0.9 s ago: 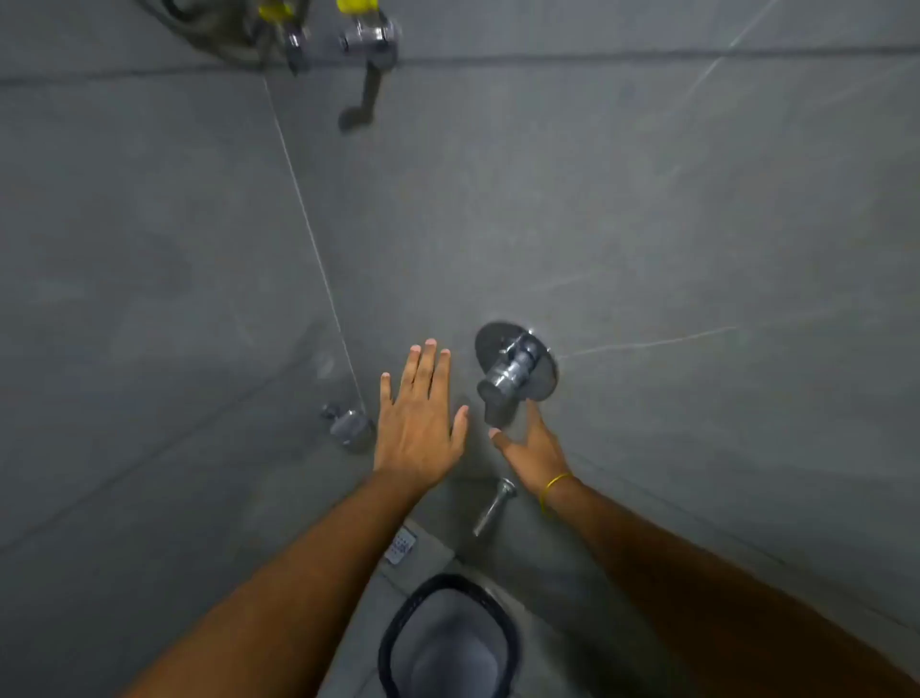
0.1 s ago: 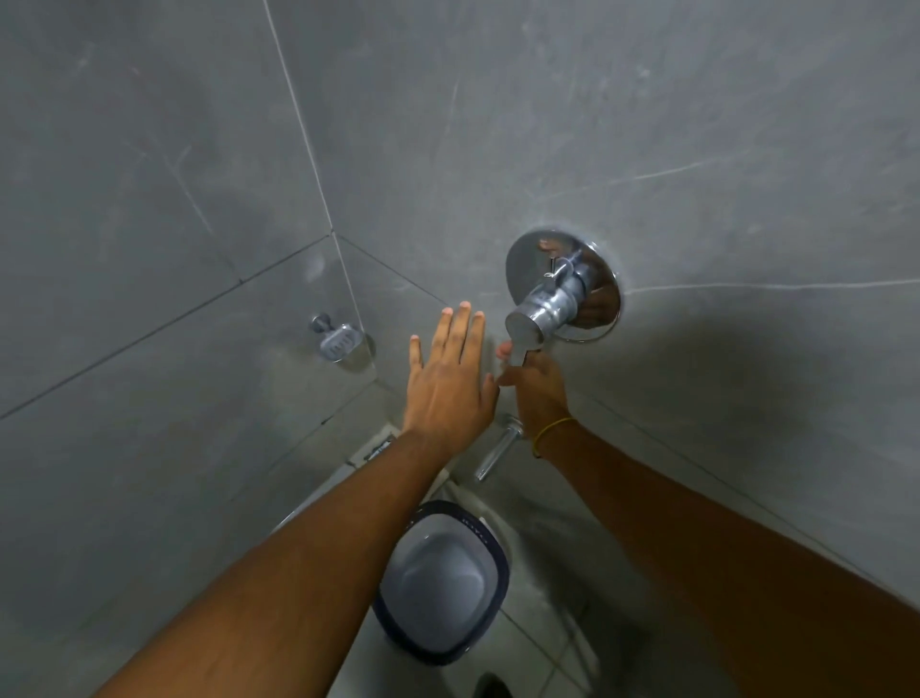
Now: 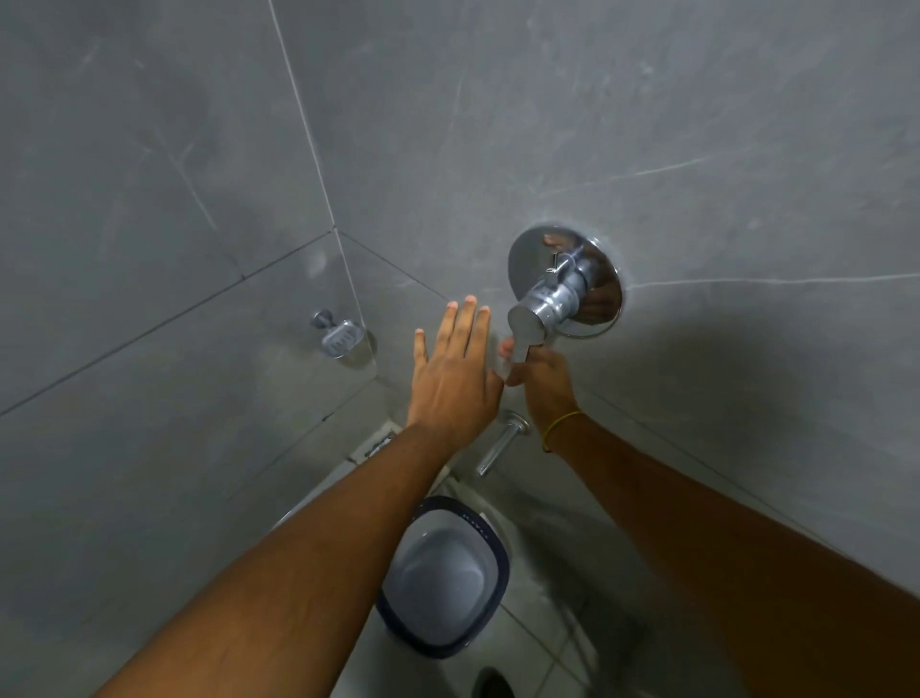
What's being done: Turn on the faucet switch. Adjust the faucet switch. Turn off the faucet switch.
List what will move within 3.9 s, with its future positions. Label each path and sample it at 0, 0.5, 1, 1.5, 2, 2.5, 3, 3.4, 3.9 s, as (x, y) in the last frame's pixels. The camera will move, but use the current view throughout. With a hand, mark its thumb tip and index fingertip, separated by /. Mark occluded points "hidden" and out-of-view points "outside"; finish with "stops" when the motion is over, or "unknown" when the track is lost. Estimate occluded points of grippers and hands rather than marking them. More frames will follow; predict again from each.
left hand: (496, 358)/(478, 307) (484, 372)/(472, 312) (490, 375)/(477, 314) (501, 374)/(488, 309) (502, 371)/(480, 312) (512, 374)/(489, 315) (517, 374)/(491, 315) (513, 372)/(488, 314) (501, 351)/(474, 288)
right hand: (504, 369)/(499, 355) (496, 362)/(497, 353) (510, 376)/(497, 371) (575, 313)/(573, 290) (555, 295)/(552, 262) (576, 295)/(560, 264) (564, 276)/(564, 268) (565, 273)/(568, 268) (564, 291)/(561, 291)

